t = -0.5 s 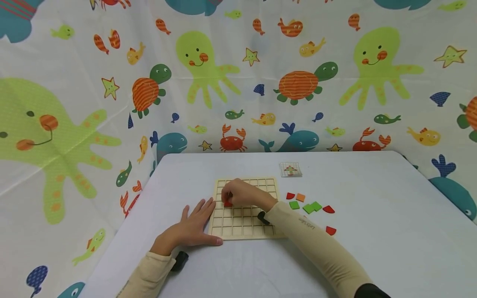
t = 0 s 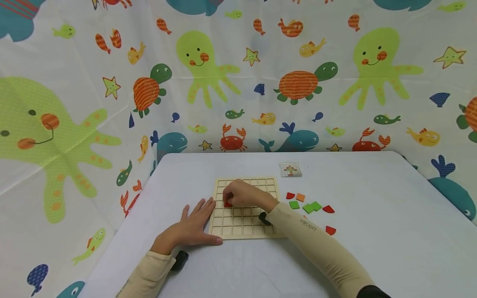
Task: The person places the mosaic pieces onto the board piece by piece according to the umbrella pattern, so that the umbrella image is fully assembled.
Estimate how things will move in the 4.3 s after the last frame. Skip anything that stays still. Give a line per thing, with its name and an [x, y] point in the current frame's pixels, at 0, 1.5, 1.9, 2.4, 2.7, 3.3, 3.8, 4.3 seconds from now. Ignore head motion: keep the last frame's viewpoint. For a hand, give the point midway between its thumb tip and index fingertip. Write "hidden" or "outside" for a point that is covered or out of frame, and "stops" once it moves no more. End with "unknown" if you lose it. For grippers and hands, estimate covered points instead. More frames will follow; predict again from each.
green square mosaic piece: [294, 204] [294, 204] [294, 204] [293, 205] [293, 204] [280, 193] [267, 193] [252, 195]
right hand: [222, 203] [270, 184] [284, 194] [288, 208] [288, 203] [275, 192] [262, 191] [248, 195]

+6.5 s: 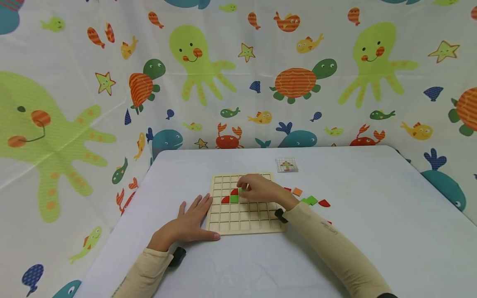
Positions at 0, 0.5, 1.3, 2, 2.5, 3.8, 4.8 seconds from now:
orange square mosaic piece: hidden hidden hidden [296, 192] [295, 191] [267, 189] [243, 199]
right hand: [234, 193] [251, 188] [282, 187] [293, 193] [292, 192] [262, 187] [239, 198]

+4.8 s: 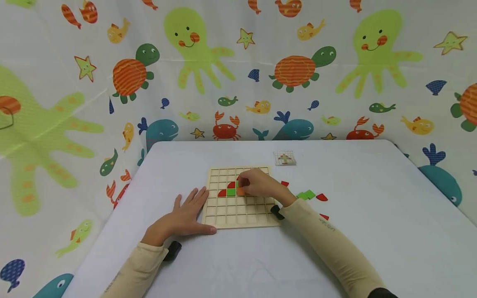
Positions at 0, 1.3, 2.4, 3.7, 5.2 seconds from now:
orange square mosaic piece: [241, 191] [238, 195] [243, 204] stops
green square mosaic piece: [309, 195] [309, 195] [309, 195] [315, 202] [300, 182]
right hand: [237, 189] [235, 189] [281, 185] [309, 203] [296, 180]

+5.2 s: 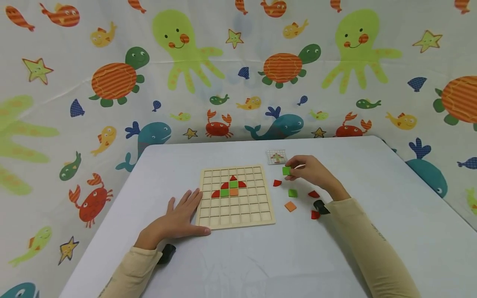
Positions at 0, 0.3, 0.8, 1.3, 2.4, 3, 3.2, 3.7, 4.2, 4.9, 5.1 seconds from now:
green square mosaic piece: [287, 171] [273, 171] [250, 176] [244, 186] [243, 191] stops
right hand: [283, 169] [270, 169] [248, 173] [242, 185] [240, 189] [240, 187] [240, 186] [241, 177] [257, 170] [275, 171] [278, 171]

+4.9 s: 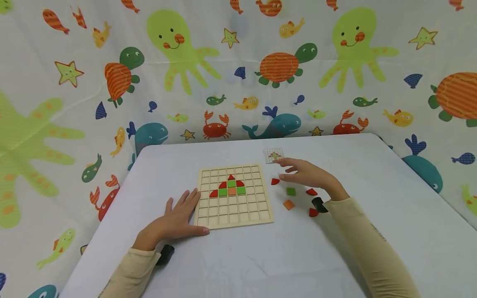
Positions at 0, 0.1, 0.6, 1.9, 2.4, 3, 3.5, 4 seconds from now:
red quarter-circle mosaic piece: [275, 181] [275, 181] [275, 181] [281, 181] [283, 180] [272, 172] [253, 180] [250, 189]
right hand: [273, 170] [277, 170] [273, 177] [275, 187] [278, 179] [268, 171] [250, 178] [247, 188]

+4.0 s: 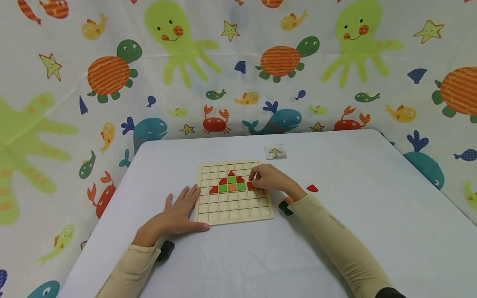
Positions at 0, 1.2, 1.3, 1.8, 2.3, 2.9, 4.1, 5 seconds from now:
green square mosaic piece: [291, 188] [291, 188] [291, 188] [291, 188] [291, 188] [291, 188] [288, 183] [244, 173]
right hand: [247, 184] [245, 185] [245, 185] [244, 184] [259, 177] [285, 185] [283, 180] [240, 172]

